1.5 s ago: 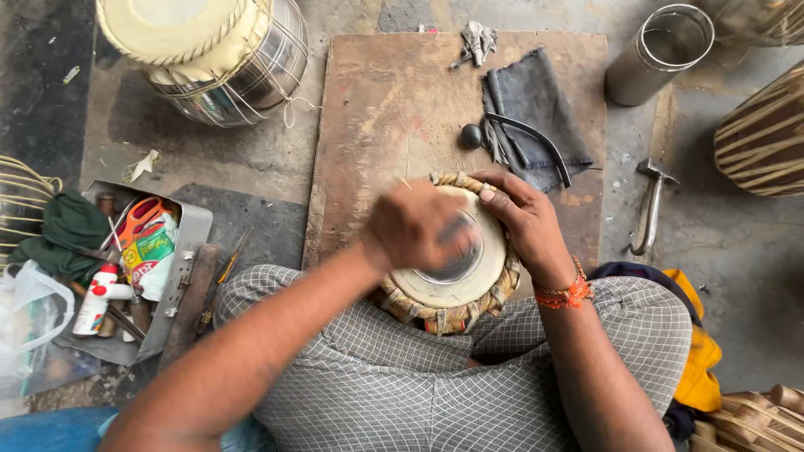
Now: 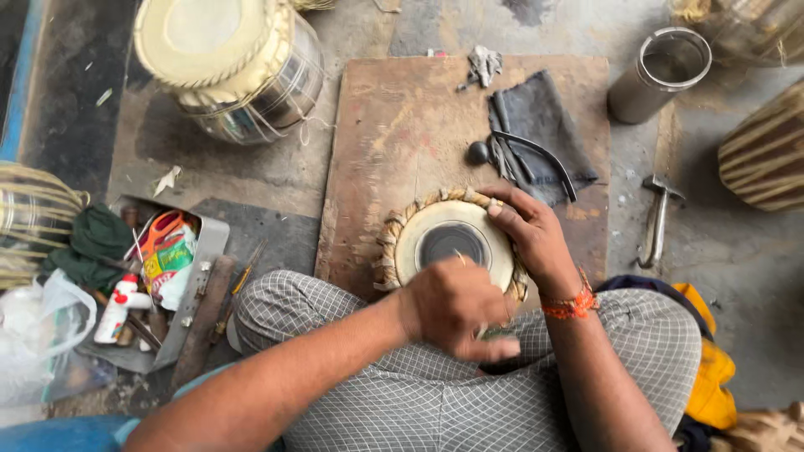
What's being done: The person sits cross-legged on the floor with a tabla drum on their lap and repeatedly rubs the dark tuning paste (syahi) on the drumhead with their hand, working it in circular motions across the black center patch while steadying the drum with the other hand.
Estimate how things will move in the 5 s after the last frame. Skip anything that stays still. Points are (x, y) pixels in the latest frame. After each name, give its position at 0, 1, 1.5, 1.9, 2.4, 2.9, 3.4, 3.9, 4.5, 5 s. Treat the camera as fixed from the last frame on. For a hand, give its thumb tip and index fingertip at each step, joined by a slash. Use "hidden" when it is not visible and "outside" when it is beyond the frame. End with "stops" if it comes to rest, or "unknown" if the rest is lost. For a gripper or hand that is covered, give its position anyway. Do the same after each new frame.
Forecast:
thin pale stick: (460, 256) (465, 254) (442, 186) (449, 183) (459, 181) hidden hidden hidden hidden (490, 189)
left hand: (498, 303)/(483, 277) (505, 303)/(490, 269) (511, 271)/(505, 247) (523, 251)/(515, 233) (519, 244)/(516, 237) (525, 263)/(524, 245) (522, 253)/(525, 232) (544, 296)/(546, 272) (557, 315)/(544, 287) (545, 256)/(537, 238)
right hand: (492, 211)/(480, 194) (493, 211)/(480, 195) (496, 207)/(480, 196) (496, 209)/(479, 199) (502, 208)/(482, 196) (502, 205)/(482, 195) (505, 199)/(486, 190) (501, 225)/(489, 196) (504, 209)/(487, 201) (504, 228)/(489, 197)

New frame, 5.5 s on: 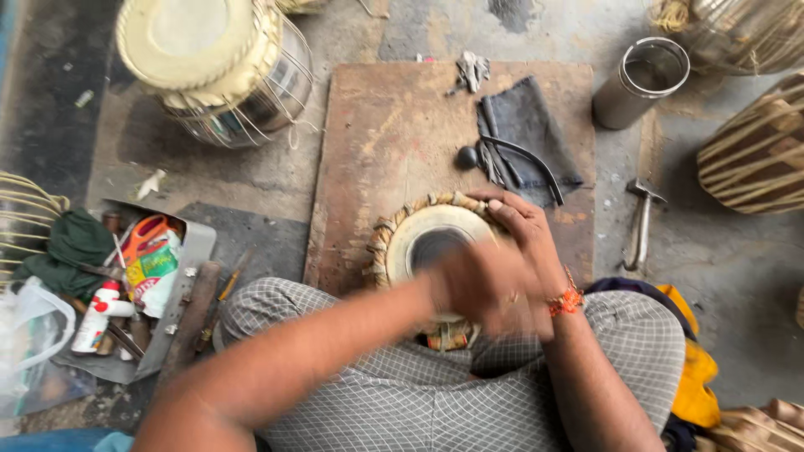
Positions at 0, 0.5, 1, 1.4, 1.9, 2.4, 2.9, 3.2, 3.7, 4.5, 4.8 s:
thin pale stick: (474, 191) (470, 187) hidden hidden hidden (468, 268) (403, 200) (414, 209) (439, 252) (431, 229) (447, 266)
left hand: (528, 259)/(530, 235) (531, 258)/(527, 237) (540, 311)/(525, 279) (529, 310)/(516, 272) (527, 260)/(520, 231) (507, 311)/(493, 272) (483, 284)/(468, 261) (479, 270)/(465, 252) (483, 293)/(479, 282) (474, 267)/(471, 260) (469, 270)/(469, 262)
right hand: (497, 211)/(476, 203) (489, 232)/(480, 201) (495, 212)/(476, 203) stops

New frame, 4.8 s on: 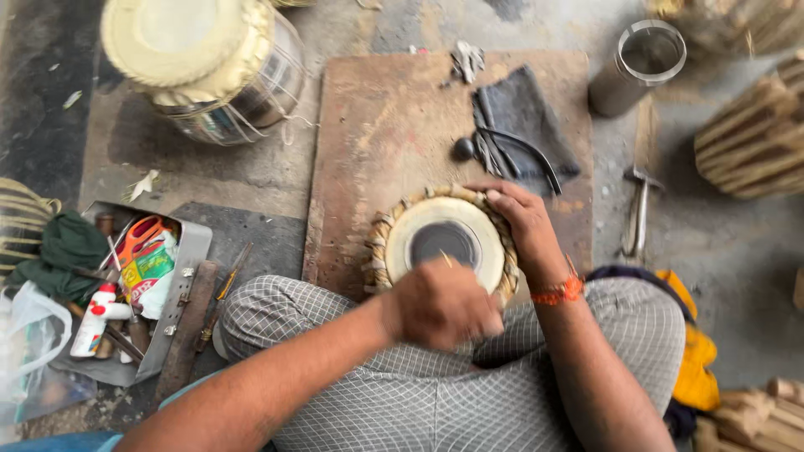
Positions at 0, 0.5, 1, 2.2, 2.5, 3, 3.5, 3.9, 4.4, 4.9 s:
thin pale stick: (446, 259) (398, 187) (446, 256) (448, 199) (449, 185) (450, 183) (451, 182) (452, 181) (461, 183) (455, 175)
left hand: (468, 262)/(468, 254) (479, 259)/(467, 242) (491, 304)/(479, 273) (508, 258)/(494, 229) (524, 275)/(504, 242) (537, 288)/(522, 254) (522, 260)/(523, 225) (532, 276)/(519, 243) (519, 224)/(511, 205) (530, 269)/(517, 247)
right hand: (495, 198)/(471, 189) (491, 197)/(470, 189) (489, 197)/(466, 189) (488, 195)/(468, 188) (484, 208)/(471, 192) (486, 203)/(466, 196) (484, 194)/(467, 190) (484, 192)/(467, 187) (480, 167)/(466, 184) (481, 174)/(464, 185)

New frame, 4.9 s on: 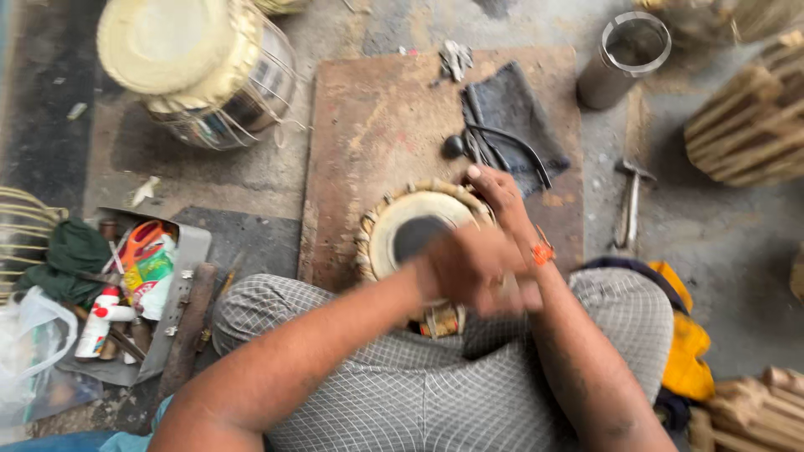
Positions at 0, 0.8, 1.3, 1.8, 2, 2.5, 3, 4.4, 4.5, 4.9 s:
thin pale stick: (441, 171) (430, 159) hidden hidden hidden hidden (447, 166) (390, 183) (419, 220) (428, 244)
left hand: (517, 261)/(503, 239) (507, 233)/(499, 212) (509, 239)/(511, 215) (495, 221)/(494, 198) (495, 226)/(494, 204) (493, 218)/(491, 201) (509, 219)/(497, 203) (484, 274)/(463, 244) (488, 297)/(465, 265) (478, 284)/(465, 255)
right hand: (468, 170)/(454, 181) (471, 171)/(458, 182) (468, 168)/(457, 185) (466, 168)/(457, 179) (467, 170)/(454, 181) (470, 165)/(455, 179) (466, 191)/(456, 175) (474, 164)/(458, 180) stops

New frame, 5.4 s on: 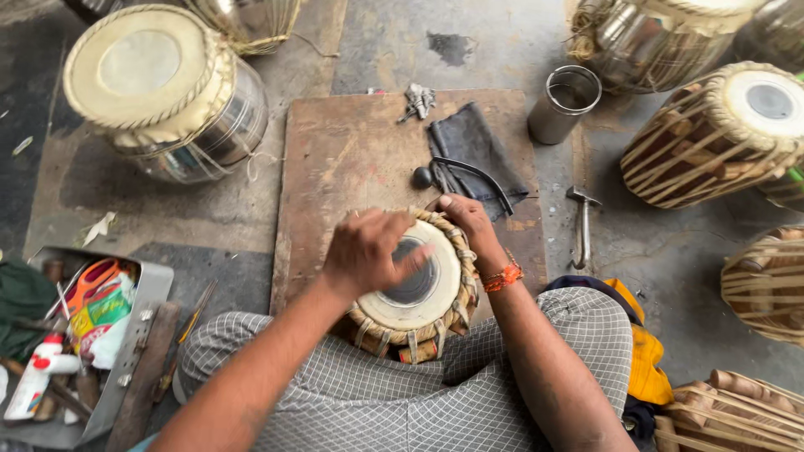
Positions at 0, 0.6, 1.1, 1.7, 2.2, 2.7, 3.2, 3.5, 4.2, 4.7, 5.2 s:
thin pale stick: (402, 264) (403, 255) (367, 214) (389, 238) (383, 227) (410, 275) (356, 216) (387, 232) (416, 241) (408, 200) (412, 202)
left hand: (449, 280)/(421, 254) (463, 309)/(439, 279) (450, 277)/(428, 249) (451, 287)/(431, 259) (455, 296)/(435, 268) (465, 323)/(442, 287) (452, 287)/(433, 259) (461, 295)/(441, 266) (478, 298)/(457, 267) (486, 267)/(464, 244) (497, 297)/(478, 275)

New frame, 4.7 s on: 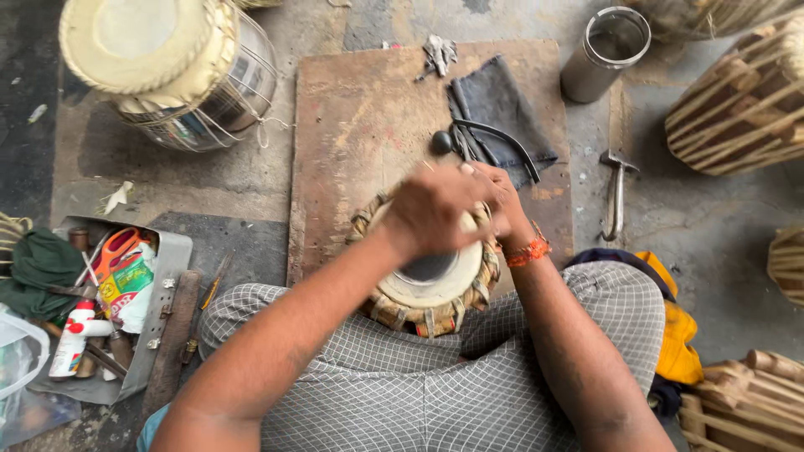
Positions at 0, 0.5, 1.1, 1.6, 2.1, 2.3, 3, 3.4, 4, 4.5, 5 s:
small tabla drum with black center patch: (425, 257) (418, 248) (422, 257) (418, 247) (422, 258) (417, 246) (418, 248) (417, 242) (426, 243) (442, 244) (459, 248)
black polishing stone: hidden hidden hidden hidden hidden hidden hidden hidden hidden (467, 203) (486, 223)
left hand: (511, 236)/(487, 212) (522, 269)/(502, 245) (514, 247)/(496, 223) (518, 257)/(494, 234) (511, 225)/(488, 205) (518, 259)/(494, 237) (508, 228)/(486, 208) (514, 257)/(491, 235) (478, 189)/(452, 166) (422, 166)/(423, 156) (444, 177)/(436, 173)
right hand: (459, 165)/(453, 181) (461, 169)/(449, 180) (456, 175)/(450, 182) (460, 167)/(450, 181) (460, 162)/(449, 178) (461, 169)/(448, 180) (458, 177)/(446, 180) (459, 159)/(445, 175) (468, 183)/(471, 155) (444, 198)/(460, 169) (468, 246)/(485, 199)

